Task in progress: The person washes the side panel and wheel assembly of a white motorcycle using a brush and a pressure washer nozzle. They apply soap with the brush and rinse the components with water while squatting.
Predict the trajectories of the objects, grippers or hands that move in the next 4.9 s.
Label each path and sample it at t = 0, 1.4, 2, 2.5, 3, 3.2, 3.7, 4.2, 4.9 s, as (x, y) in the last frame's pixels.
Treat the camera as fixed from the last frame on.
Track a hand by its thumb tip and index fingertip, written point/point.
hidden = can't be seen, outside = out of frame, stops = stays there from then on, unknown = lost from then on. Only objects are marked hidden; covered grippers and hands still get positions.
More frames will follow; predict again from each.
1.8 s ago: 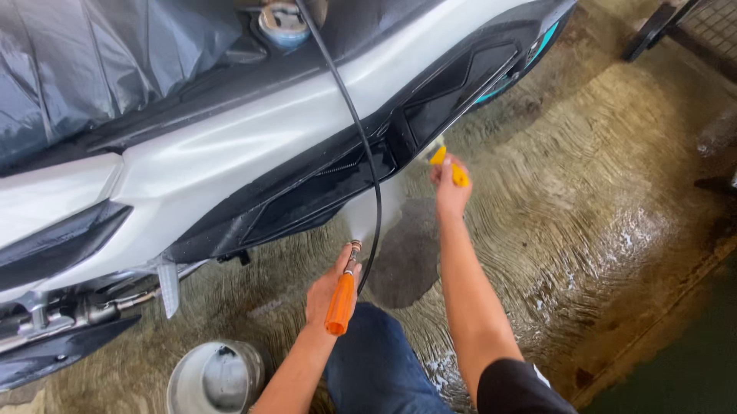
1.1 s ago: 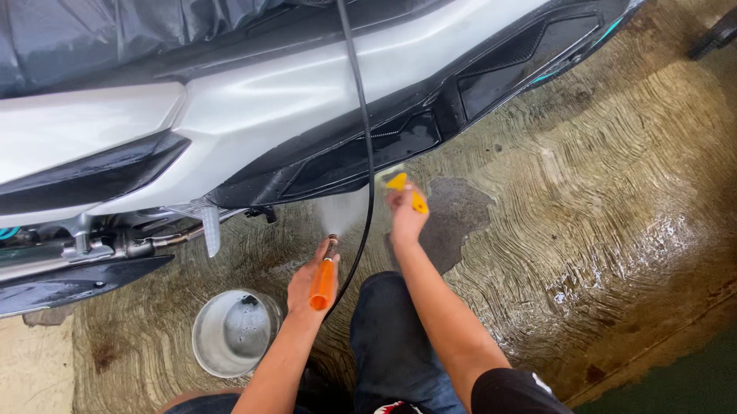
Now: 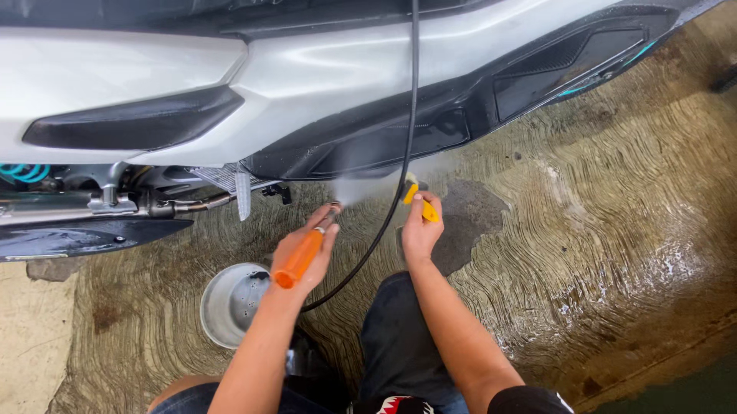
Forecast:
yellow-handled brush: (418, 199) (370, 219) hidden hidden hidden hidden hidden hidden (402, 204)
orange-handled pressure washer nozzle with black hose: (305, 250) (218, 235) (242, 248) (218, 278) (194, 302) (207, 291) (260, 262) (276, 254) (270, 248)
left hand: (333, 227)/(329, 204) (270, 199)/(262, 179) (288, 211)/(282, 177) (259, 239)/(248, 208) (238, 254)/(227, 227) (250, 246)/(241, 217) (296, 236)/(293, 208) (302, 229)/(301, 218) (293, 219)/(287, 210)
right hand: (418, 196)/(417, 195) (368, 211)/(375, 209) (239, 294)/(235, 285) (236, 304)/(232, 295) (278, 294)/(280, 292) (280, 286)/(288, 284) (308, 271)/(321, 262) (316, 268)/(317, 252) (414, 194)/(409, 199)

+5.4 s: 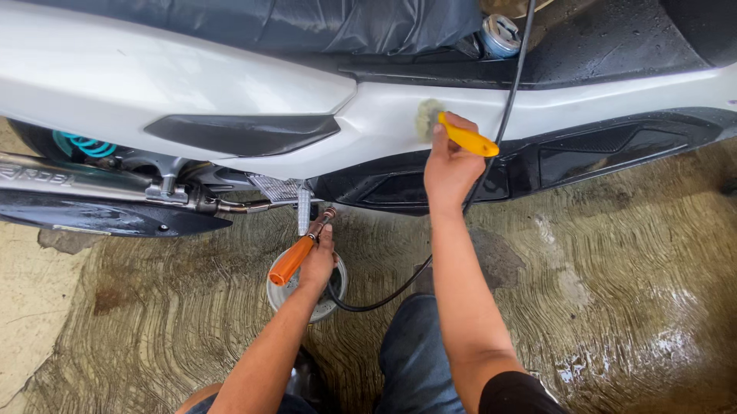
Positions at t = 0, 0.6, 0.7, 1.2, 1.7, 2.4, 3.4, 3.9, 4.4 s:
yellow-handled brush: (456, 131) (446, 146) (408, 154) (416, 181) (402, 182) (426, 151) (391, 105) (384, 105) (402, 133)
orange-handled pressure washer nozzle with black hose: (299, 251) (292, 255) (296, 253) (290, 261) (285, 254) (283, 253) (282, 244) stops
left hand: (328, 230)/(325, 224) (322, 229)/(327, 236) (326, 229)/(331, 246) (323, 231)/(328, 237) (318, 224)/(325, 240) stops
right hand: (425, 124)/(430, 113) (415, 134)/(419, 124) (381, 153)/(388, 143) (394, 162)/(402, 151) (392, 171)/(402, 162) (399, 147)/(408, 134) (368, 125)/(374, 109) (369, 127)/(372, 112) (374, 137)/(381, 123)

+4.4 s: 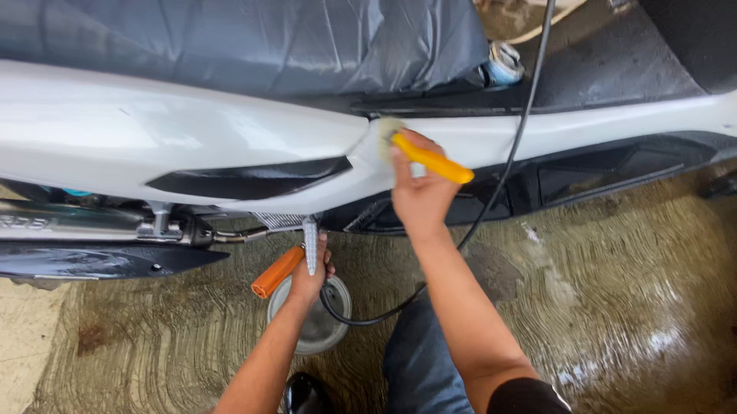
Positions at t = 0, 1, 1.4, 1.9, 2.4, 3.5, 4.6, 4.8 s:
yellow-handled brush: (421, 154) (445, 171) (418, 165) (424, 162) (375, 210) (462, 165) (451, 170) (468, 172)
orange-handled pressure washer nozzle with black hose: (286, 266) (282, 260) (278, 251) (273, 254) (278, 255) (277, 252) (270, 251) (268, 247)
left hand: (324, 239)/(326, 260) (321, 231)/(325, 246) (322, 234)/(326, 245) (320, 235)/(322, 248) (321, 235)/(326, 245) (319, 236)/(321, 250) (317, 231)/(317, 248) (314, 232)/(314, 249)
right hand: (392, 158)/(400, 144) (406, 159)/(414, 147) (397, 172)/(404, 158) (389, 165)/(398, 152) (355, 186)/(360, 175) (423, 157)/(429, 147) (413, 166)/(425, 155) (439, 161)/(443, 152)

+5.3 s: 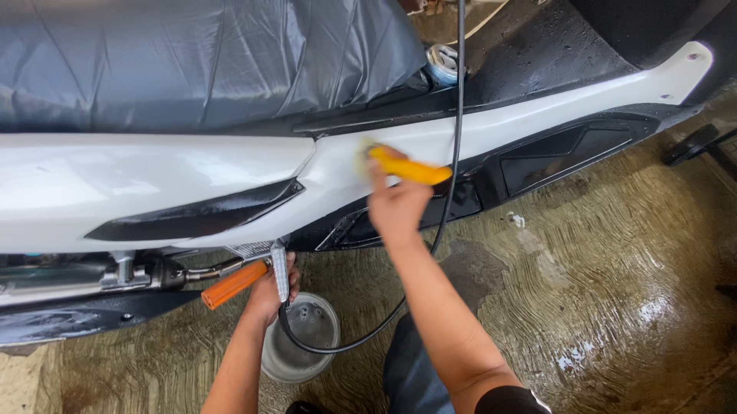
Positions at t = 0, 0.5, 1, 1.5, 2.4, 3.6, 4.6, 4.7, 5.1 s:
yellow-handled brush: (402, 167) (404, 128) (436, 125) (416, 139) (396, 179) (419, 154) (416, 160) (406, 176) (414, 158)
right hand: (377, 160)/(383, 153) (380, 132)/(386, 122) (409, 129)/(416, 126) (394, 140)/(401, 132) (387, 173)/(389, 160) (396, 165)/(401, 154) (392, 167)/(396, 156) stops

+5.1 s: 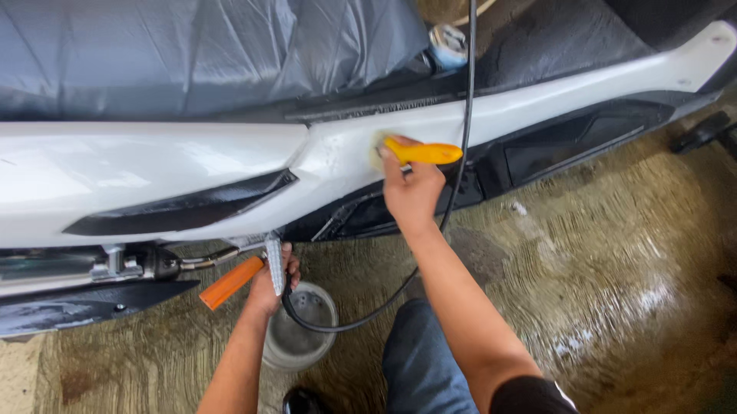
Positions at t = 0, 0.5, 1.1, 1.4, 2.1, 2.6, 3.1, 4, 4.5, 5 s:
yellow-handled brush: (415, 152) (407, 157) (399, 158) (390, 178) (457, 157) (469, 152) (435, 158) (293, 114) (319, 125) (346, 160)
orange-handled pressure washer nozzle with black hose: (240, 277) (243, 278) (245, 275) (243, 272) (242, 276) (243, 277) (250, 270) (242, 284) (247, 273) (249, 261)
left hand: (287, 247)/(292, 261) (291, 244)/(297, 255) (292, 244)/(297, 259) (290, 239)/(295, 256) (290, 247)/(292, 261) (289, 247)/(293, 263) (295, 245)/(300, 255) (277, 259)/(283, 269) (281, 253)/(287, 262) (288, 246)/(293, 252)
right hand: (386, 161)/(392, 148) (377, 157)/(382, 143) (373, 161)/(380, 147) (374, 166)/(381, 152) (433, 147)/(439, 142) (436, 147)/(441, 140) (391, 160)/(395, 152) (271, 132)/(273, 115) (278, 137)/(283, 121) (303, 152)/(314, 138)

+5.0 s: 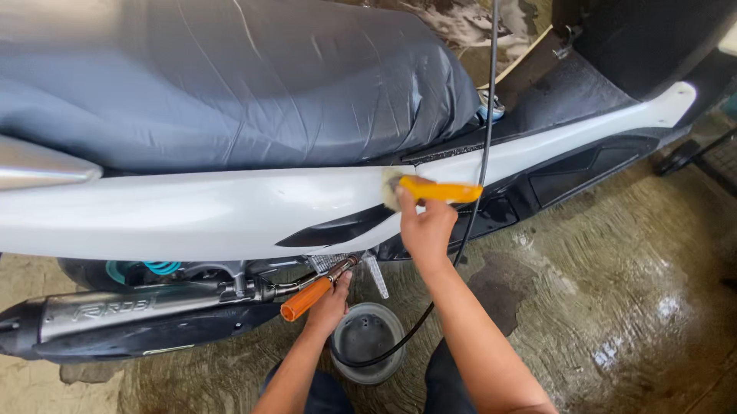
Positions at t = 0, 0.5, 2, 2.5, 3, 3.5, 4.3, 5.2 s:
yellow-handled brush: (431, 190) (426, 201) (415, 159) (403, 183) (387, 195) (380, 179) (374, 180) (393, 179)
orange-handled pressure washer nozzle with black hose: (314, 292) (316, 293) (286, 308) (251, 304) (242, 311) (240, 301) stops
left hand: (350, 274)/(351, 281) (352, 273)/(353, 279) (323, 286)/(324, 303) (280, 278)/(278, 281) (272, 280)/(273, 285) (278, 283)/(279, 296) stops
right hand: (396, 187)/(402, 175) (394, 189)/(402, 177) (381, 172)/(386, 161) (365, 181)/(372, 169) (359, 185)/(364, 171) (362, 189)/(368, 175) (353, 192)/(357, 177) (372, 189)/(377, 178)

